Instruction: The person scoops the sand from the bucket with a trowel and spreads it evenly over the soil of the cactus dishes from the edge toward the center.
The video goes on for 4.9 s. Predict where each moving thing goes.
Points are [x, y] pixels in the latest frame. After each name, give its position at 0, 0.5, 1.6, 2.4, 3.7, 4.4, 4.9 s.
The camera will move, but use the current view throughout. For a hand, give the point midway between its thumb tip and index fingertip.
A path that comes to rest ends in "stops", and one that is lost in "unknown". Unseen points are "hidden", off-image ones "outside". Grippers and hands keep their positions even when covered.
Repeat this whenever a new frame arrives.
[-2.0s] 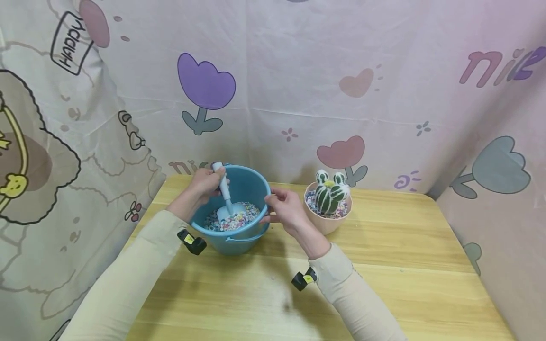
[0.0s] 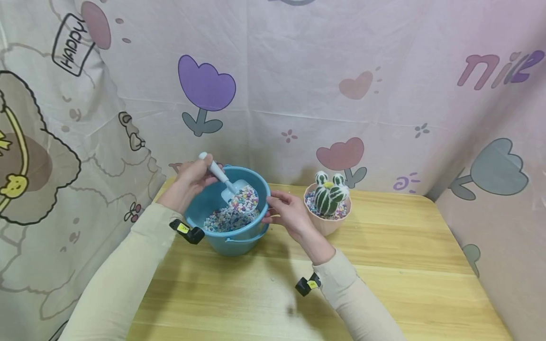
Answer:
light blue trowel: [229, 184] [235, 179] [262, 173] [280, 173] [287, 175] stops
left hand: [203, 158] [208, 153] [235, 147] [257, 146] [266, 149] stops
right hand: [260, 197] [272, 204] [324, 217] [351, 202] [350, 201] [346, 206] [342, 205]

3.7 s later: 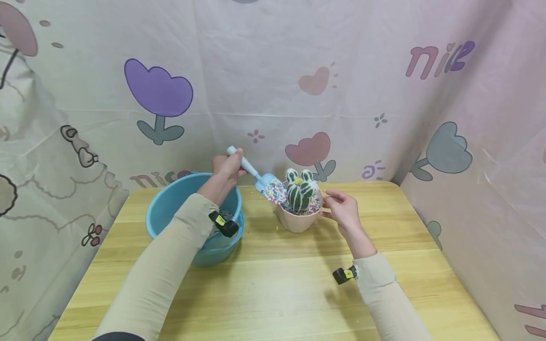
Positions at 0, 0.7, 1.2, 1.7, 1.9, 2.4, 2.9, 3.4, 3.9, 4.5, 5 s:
right hand: [321, 196] [318, 200] [314, 200] [313, 202] [314, 202] [315, 198] [313, 199] [312, 200] stops

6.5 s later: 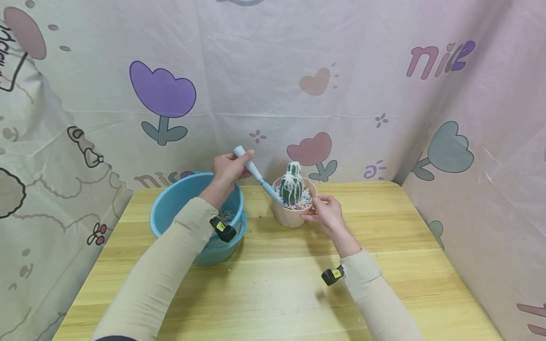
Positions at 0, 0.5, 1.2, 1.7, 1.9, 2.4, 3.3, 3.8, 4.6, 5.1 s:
light blue trowel: [259, 178] [260, 178] [260, 178] [261, 178] [261, 177] [259, 175] [251, 172] [223, 175] [199, 191] [201, 199]
left hand: [243, 154] [244, 155] [243, 154] [245, 152] [245, 151] [244, 146] [230, 144] [201, 142] [184, 162] [193, 179]
right hand: [310, 201] [309, 202] [309, 202] [307, 202] [307, 203] [308, 203] [295, 201] [273, 207] [250, 211] [238, 209]

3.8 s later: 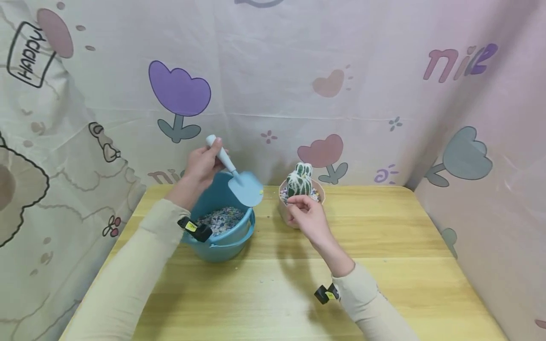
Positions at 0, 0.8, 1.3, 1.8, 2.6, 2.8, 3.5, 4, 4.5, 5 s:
light blue trowel: [235, 173] [211, 189] [212, 196] [210, 200] [210, 199] [209, 200] [210, 206] [212, 207] [213, 206] [213, 202]
left hand: [214, 141] [197, 160] [205, 177] [204, 184] [201, 182] [201, 184] [202, 187] [205, 188] [206, 187] [198, 180]
right hand: [282, 206] [259, 210] [249, 208] [244, 203] stops

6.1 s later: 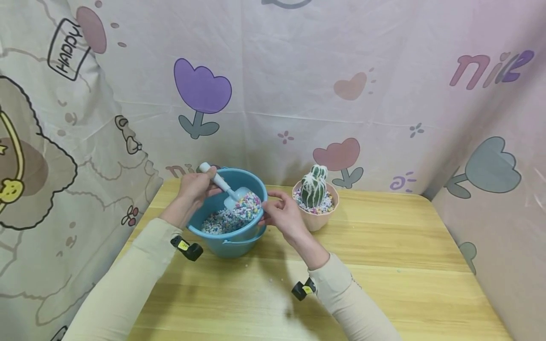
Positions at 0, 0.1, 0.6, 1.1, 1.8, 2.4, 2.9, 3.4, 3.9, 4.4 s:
light blue trowel: [230, 192] [230, 191] [238, 180] [255, 174] [267, 168] [272, 169] [273, 169] stops
left hand: [208, 171] [207, 170] [211, 160] [228, 153] [243, 148] [248, 148] [250, 149] [251, 149] [253, 150] [255, 151]
right hand: [258, 199] [258, 200] [275, 205] [313, 203] [338, 195] [337, 194] [336, 198] [332, 197] [329, 200] [329, 202]

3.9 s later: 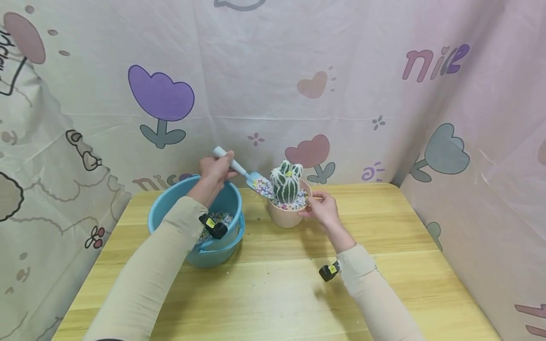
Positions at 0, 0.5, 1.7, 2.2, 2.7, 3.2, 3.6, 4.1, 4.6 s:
left hand: [223, 155] [225, 156] [226, 158] [227, 158] [227, 159] [228, 160] [230, 160] [233, 159] [235, 158]

